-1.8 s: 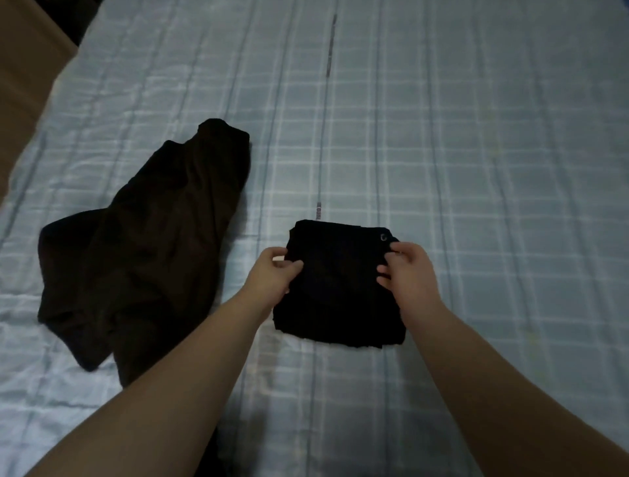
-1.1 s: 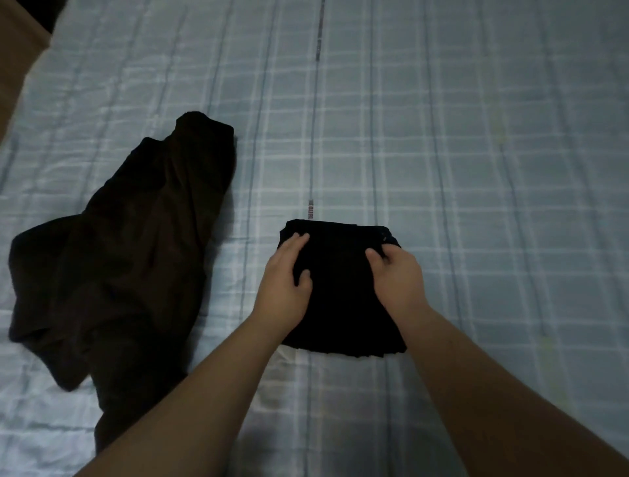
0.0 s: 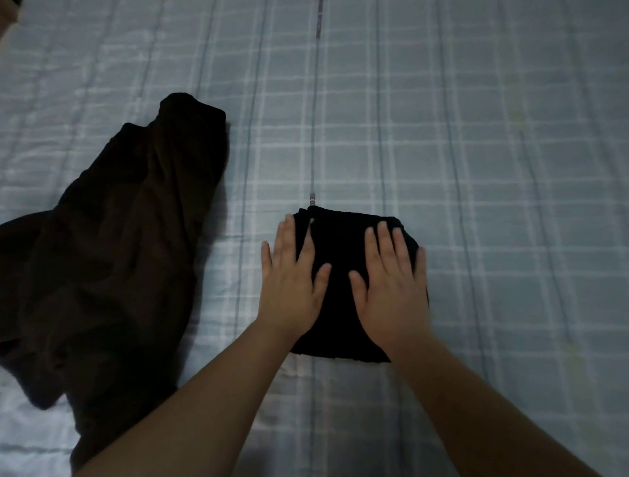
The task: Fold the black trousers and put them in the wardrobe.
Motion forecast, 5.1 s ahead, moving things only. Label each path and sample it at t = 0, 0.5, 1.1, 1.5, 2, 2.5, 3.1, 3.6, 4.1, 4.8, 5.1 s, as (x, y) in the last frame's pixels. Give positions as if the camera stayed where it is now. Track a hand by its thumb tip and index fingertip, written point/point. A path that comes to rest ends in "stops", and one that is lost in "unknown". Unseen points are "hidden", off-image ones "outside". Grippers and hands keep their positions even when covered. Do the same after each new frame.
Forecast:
black trousers: (341, 285) (341, 285) (341, 285) (341, 285) (343, 283) (332, 321) hidden hidden hidden hidden hidden
left hand: (323, 262)/(311, 228) (316, 251)/(317, 218) (314, 254)/(307, 216) (293, 295)/(291, 264) (313, 255)/(283, 262) (284, 285)/(281, 282) unknown
right hand: (358, 269)/(373, 232) (367, 249)/(377, 217) (359, 266)/(375, 225) (363, 283)/(370, 246) (368, 274)/(414, 254) (361, 290)/(374, 270) unknown

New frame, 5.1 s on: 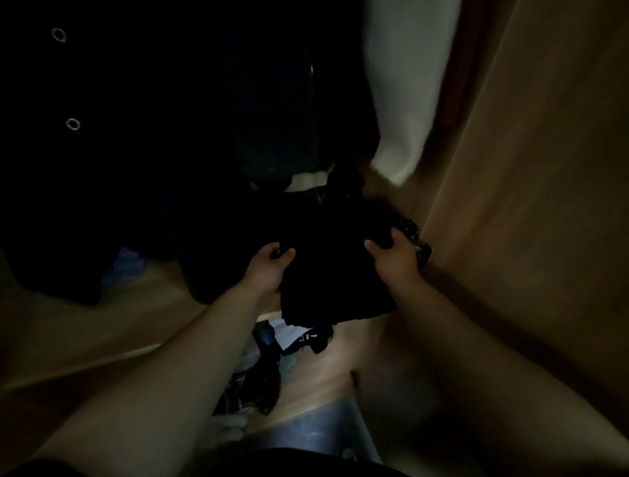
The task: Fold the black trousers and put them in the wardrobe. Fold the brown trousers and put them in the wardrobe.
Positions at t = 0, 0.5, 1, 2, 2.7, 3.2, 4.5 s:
black trousers: (336, 264) (329, 246) (333, 251) (333, 251) hidden hidden hidden
left hand: (292, 251)/(284, 243) (301, 240)/(284, 234) (324, 245)/(314, 224) outside/(477, 458) unknown
right hand: (366, 240)/(372, 228) (351, 230)/(364, 213) (334, 236)/(337, 218) outside unknown

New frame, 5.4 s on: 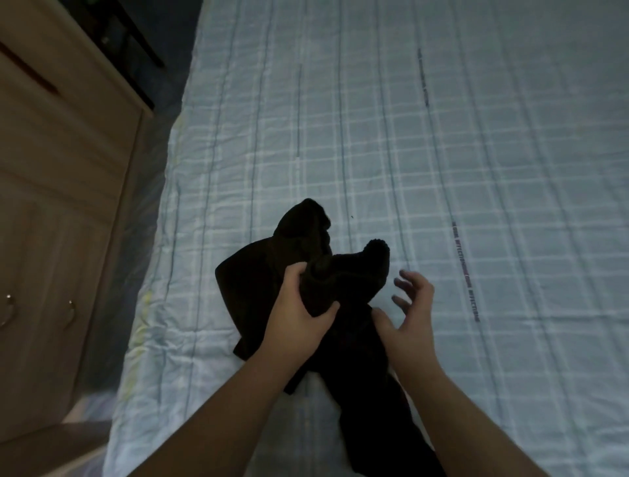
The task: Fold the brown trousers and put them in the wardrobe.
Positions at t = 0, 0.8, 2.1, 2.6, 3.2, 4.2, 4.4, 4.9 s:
brown trousers: (329, 310) (288, 405) hidden hidden hidden hidden hidden hidden
left hand: (338, 303)/(321, 268) outside/(220, 463) unknown
right hand: (374, 310)/(395, 274) outside unknown

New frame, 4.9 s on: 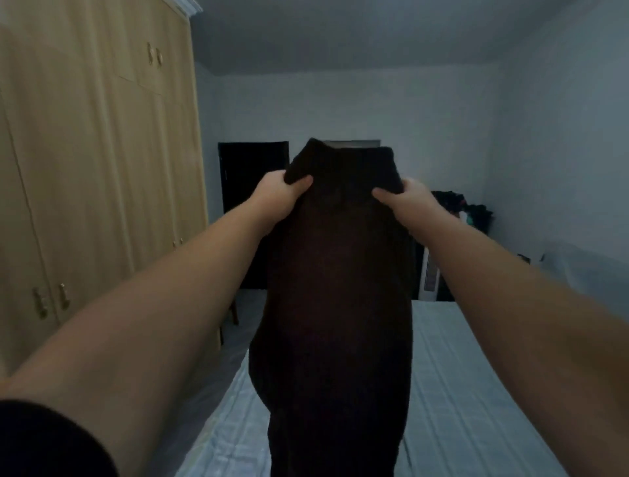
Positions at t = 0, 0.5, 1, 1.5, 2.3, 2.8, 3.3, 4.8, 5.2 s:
brown trousers: (334, 349) (328, 365) (327, 378) (346, 355) (347, 330) (344, 368) (346, 402) (342, 352) (341, 360)
left hand: (312, 173)/(313, 179) (287, 183)/(290, 188) (287, 198)/(298, 205) (319, 204)/(317, 205) (332, 268)/(331, 264) (329, 328)/(327, 322) (331, 399)/(330, 403) (329, 301)/(331, 303) (329, 312)/(328, 305)
right hand: (373, 182)/(379, 176) (372, 198)/(360, 195) (378, 206)/(373, 207) (393, 207)/(384, 208) (365, 268)/(364, 261) (369, 328)/(366, 318) (370, 395)/(366, 398) (362, 302)/(358, 305) (362, 314)/(360, 313)

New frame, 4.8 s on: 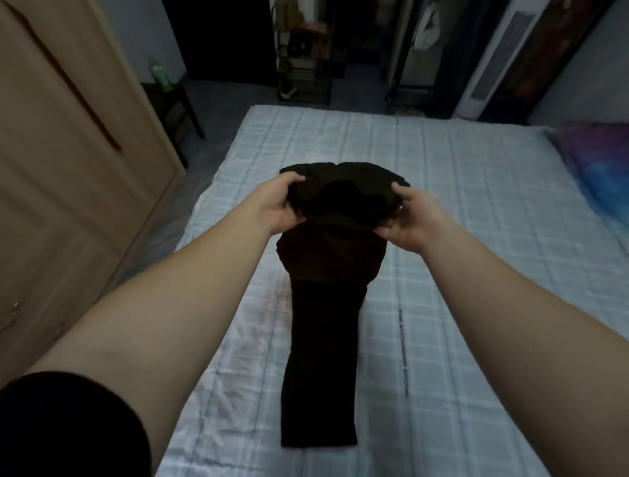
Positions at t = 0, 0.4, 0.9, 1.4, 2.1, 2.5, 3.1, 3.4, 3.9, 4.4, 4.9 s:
brown trousers: (330, 266) (329, 265) (330, 316) (325, 333) (330, 336) (331, 343) (330, 357) (330, 357) (330, 357) (330, 357) (331, 347)
left hand: (306, 183)/(312, 181) (309, 194)/(310, 174) (295, 323)/(303, 311) (285, 393)/(284, 387) (288, 405)/(287, 399) (292, 426)/(279, 411) (327, 361)/(322, 335) (327, 353)/(321, 327) (324, 303)/(317, 281) (324, 304)/(316, 282) (303, 274)/(286, 262)
right hand: (388, 190)/(377, 193) (380, 202)/(375, 195) (367, 329)/(358, 315) (343, 400)/(345, 390) (358, 413)/(357, 408) (363, 424)/(374, 416) (333, 357)/(343, 332) (336, 352)/(344, 328) (332, 306)/(340, 285) (333, 306)/(340, 286) (353, 279)/(371, 272)

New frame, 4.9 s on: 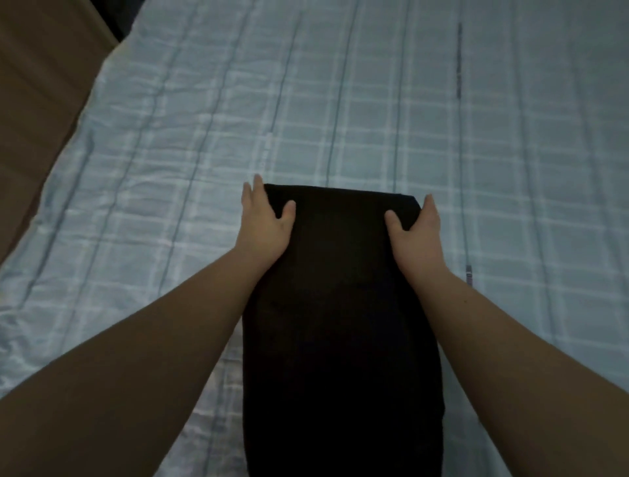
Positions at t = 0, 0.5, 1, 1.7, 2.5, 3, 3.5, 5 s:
brown trousers: (342, 325) (343, 335) (350, 419) (349, 457) (339, 426) (339, 426) (339, 426) outside
left hand: (291, 202)/(257, 178) (285, 218)/(282, 195) (157, 284)/(236, 340) outside (332, 476)/(322, 407) (334, 440)/(320, 375) (324, 456)/(323, 391) outside
right hand: (388, 212)/(422, 197) (410, 233)/(416, 202) (481, 451)/(489, 352) outside outside/(373, 413) (355, 443)/(368, 383) (359, 458)/(370, 396) outside

